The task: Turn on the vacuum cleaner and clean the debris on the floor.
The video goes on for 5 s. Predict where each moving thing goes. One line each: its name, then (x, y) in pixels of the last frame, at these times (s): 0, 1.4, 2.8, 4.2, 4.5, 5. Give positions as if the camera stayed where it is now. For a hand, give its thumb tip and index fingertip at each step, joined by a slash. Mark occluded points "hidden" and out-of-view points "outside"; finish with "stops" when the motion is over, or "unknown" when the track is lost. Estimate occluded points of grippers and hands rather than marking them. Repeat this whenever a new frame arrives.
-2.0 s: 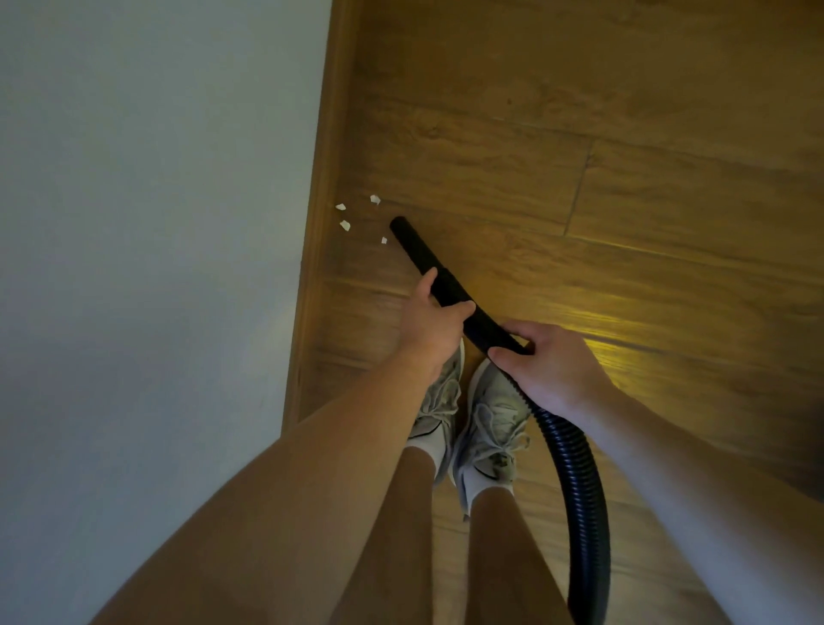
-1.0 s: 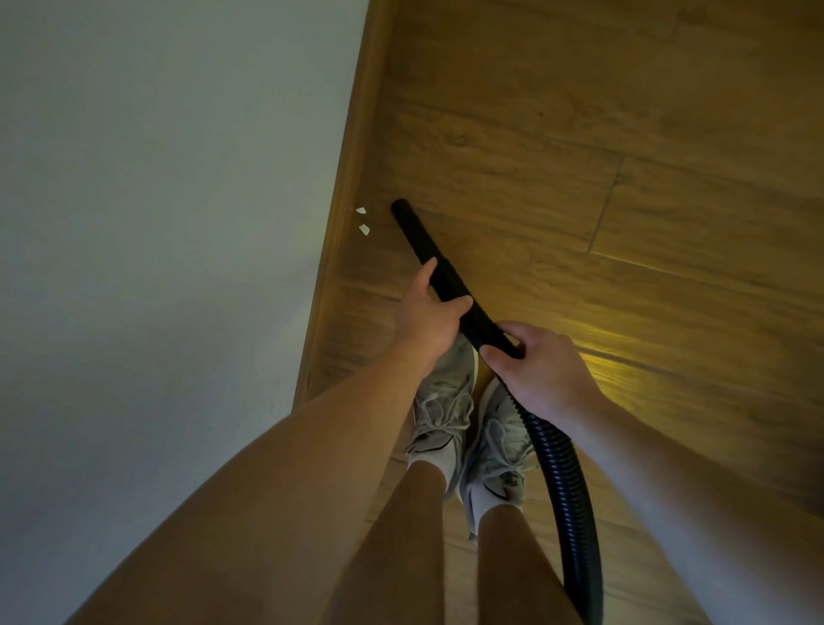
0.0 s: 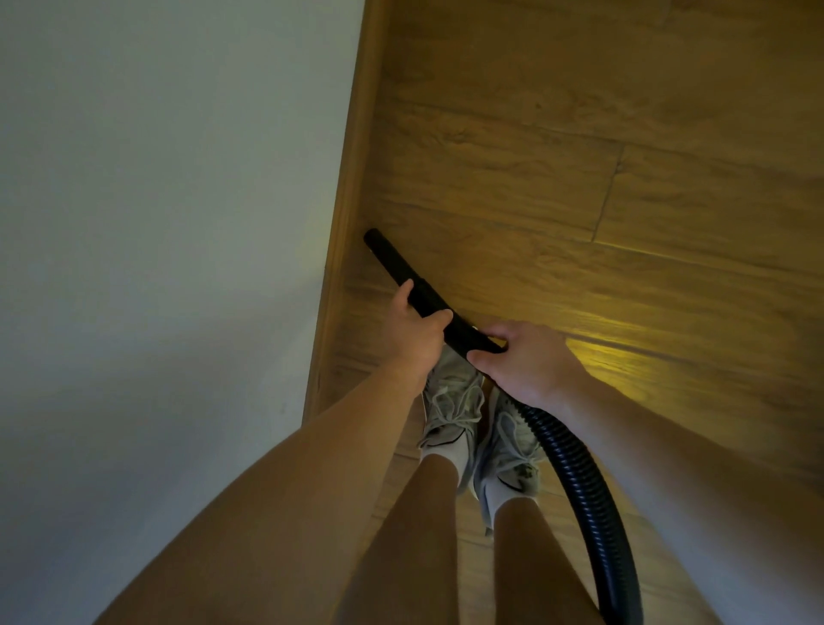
black vacuum hose with nozzle: (461, 335) (491, 412) outside outside outside outside
left hand: (447, 314)/(408, 282) (478, 382)/(436, 343) (416, 592)/(383, 538) outside outside outside
right hand: (468, 344)/(466, 327) (500, 433)/(501, 415) outside outside outside outside

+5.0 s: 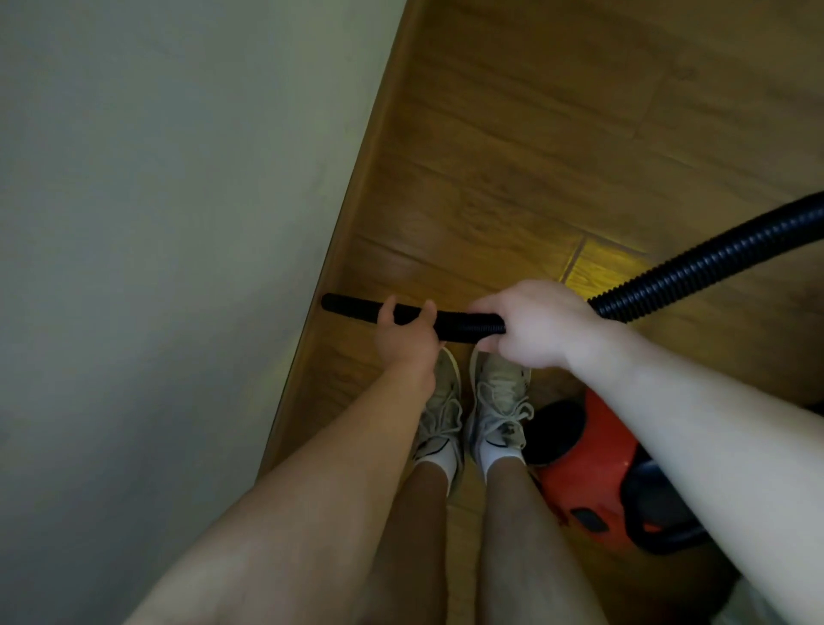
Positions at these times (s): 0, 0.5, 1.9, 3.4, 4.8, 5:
black vacuum hose with nozzle: (453, 326) (483, 323) (521, 366) (505, 420) (491, 383) (493, 372)
left hand: (430, 304)/(392, 298) (468, 305)/(410, 291) (515, 341)/(466, 293) (499, 399)/(462, 356) (472, 378)/(451, 359) (476, 380)/(451, 355)
right hand: (474, 336)/(459, 315) (505, 335)/(499, 304) (588, 492)/(618, 474) (597, 510)/(618, 532) (586, 517)/(615, 531) (585, 514)/(614, 531)

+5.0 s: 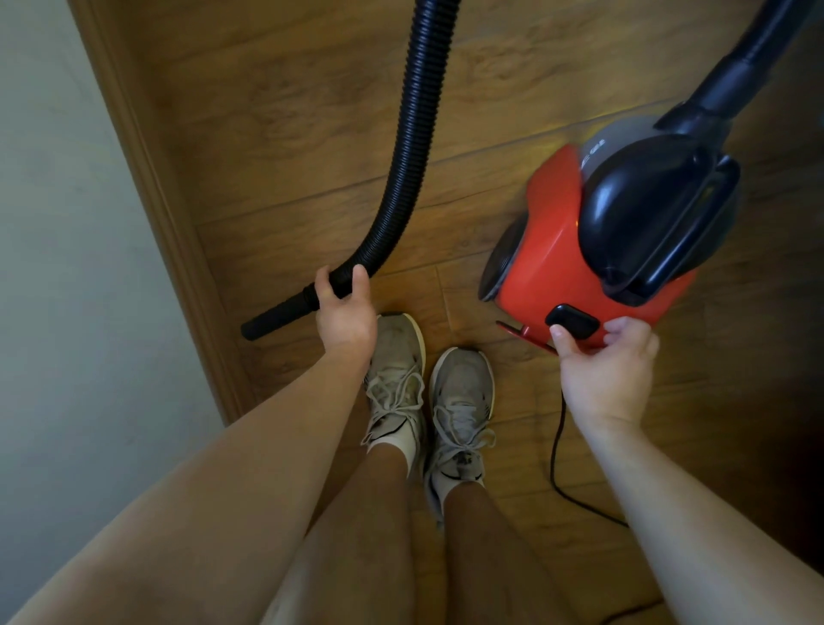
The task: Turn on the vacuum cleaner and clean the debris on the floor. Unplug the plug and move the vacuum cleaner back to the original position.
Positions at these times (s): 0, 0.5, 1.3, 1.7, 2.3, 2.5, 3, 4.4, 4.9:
black vacuum hose with nozzle: (373, 253) (359, 249) (325, 210) stops
left hand: (351, 267)/(325, 265) (379, 284)/(325, 264) (363, 270)/(297, 243) (374, 228)/(305, 172) unknown
right hand: (555, 328)/(603, 327) (555, 325)/(603, 327) (550, 332)/(605, 326) (610, 349)/(684, 308) unknown

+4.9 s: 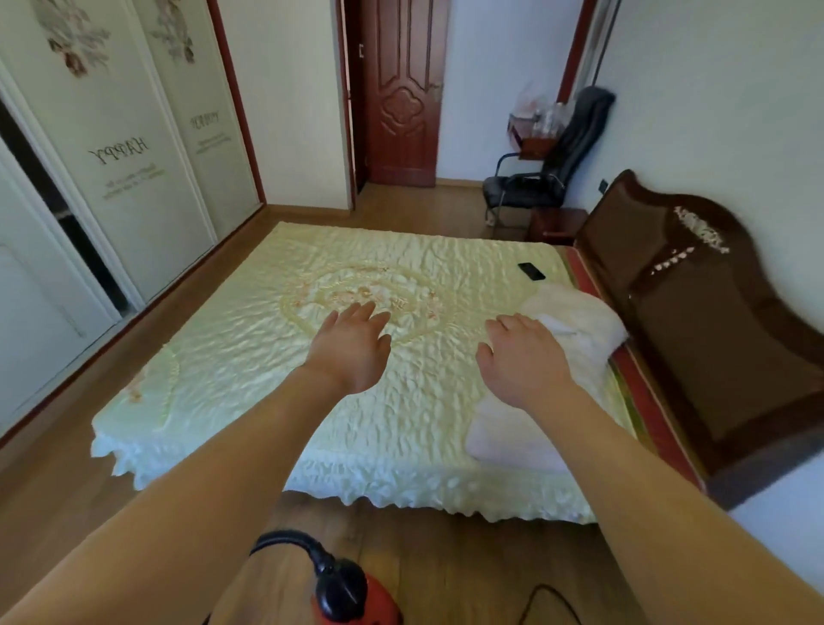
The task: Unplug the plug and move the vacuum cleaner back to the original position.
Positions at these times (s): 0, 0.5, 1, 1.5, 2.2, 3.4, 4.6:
left hand: (385, 332)/(384, 307) (581, 366)/(575, 338) (703, 378)/(702, 354) outside outside outside outside
right hand: (484, 343)/(492, 331) (711, 402)/(707, 402) outside outside outside outside outside

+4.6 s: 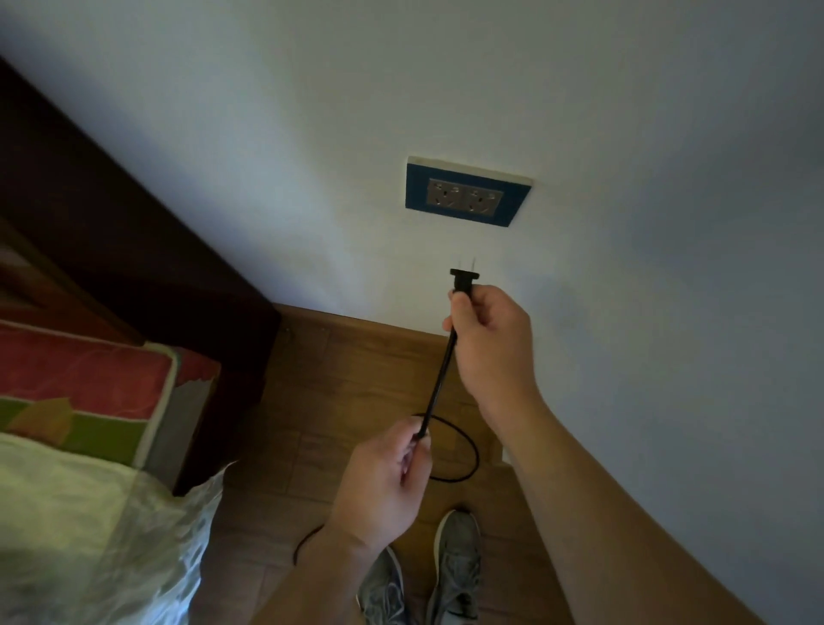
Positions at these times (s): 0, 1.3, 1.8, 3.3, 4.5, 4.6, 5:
black power plug with cord: (463, 281) (297, 235) outside hidden outside outside outside
left hand: (432, 436)/(439, 441) (334, 465)/(338, 455) outside unknown
right hand: (456, 291)/(444, 295) (295, 256)/(276, 270) outside unknown

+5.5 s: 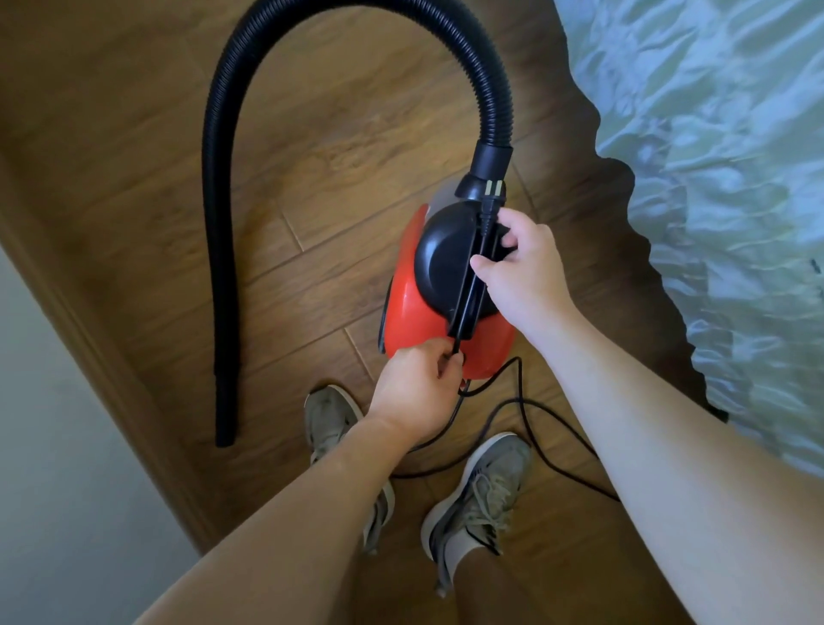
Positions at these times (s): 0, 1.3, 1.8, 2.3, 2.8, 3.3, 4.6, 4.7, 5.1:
black vacuum hose with nozzle: (221, 258) (221, 258) (201, 232) (209, 252) (205, 241) (189, 233) hidden hidden hidden
red and black vacuum cleaner: (451, 281) (448, 276) (437, 274) (435, 277) (436, 278) (427, 265) hidden hidden hidden
black power plug with cord: (491, 207) (467, 188) (446, 182) (443, 179) (441, 178) (436, 168) hidden hidden hidden
left hand: (454, 351)/(459, 366) (263, 259)/(216, 223) (235, 274)/(185, 243) (226, 284)/(196, 258) (224, 270)/(188, 240) (211, 258)/(162, 222) unknown
right hand: (476, 254)/(486, 210) (459, 238)/(441, 233) (438, 233)/(420, 226) (435, 233)/(420, 229) (431, 228)/(423, 225) (426, 225)/(415, 220) unknown

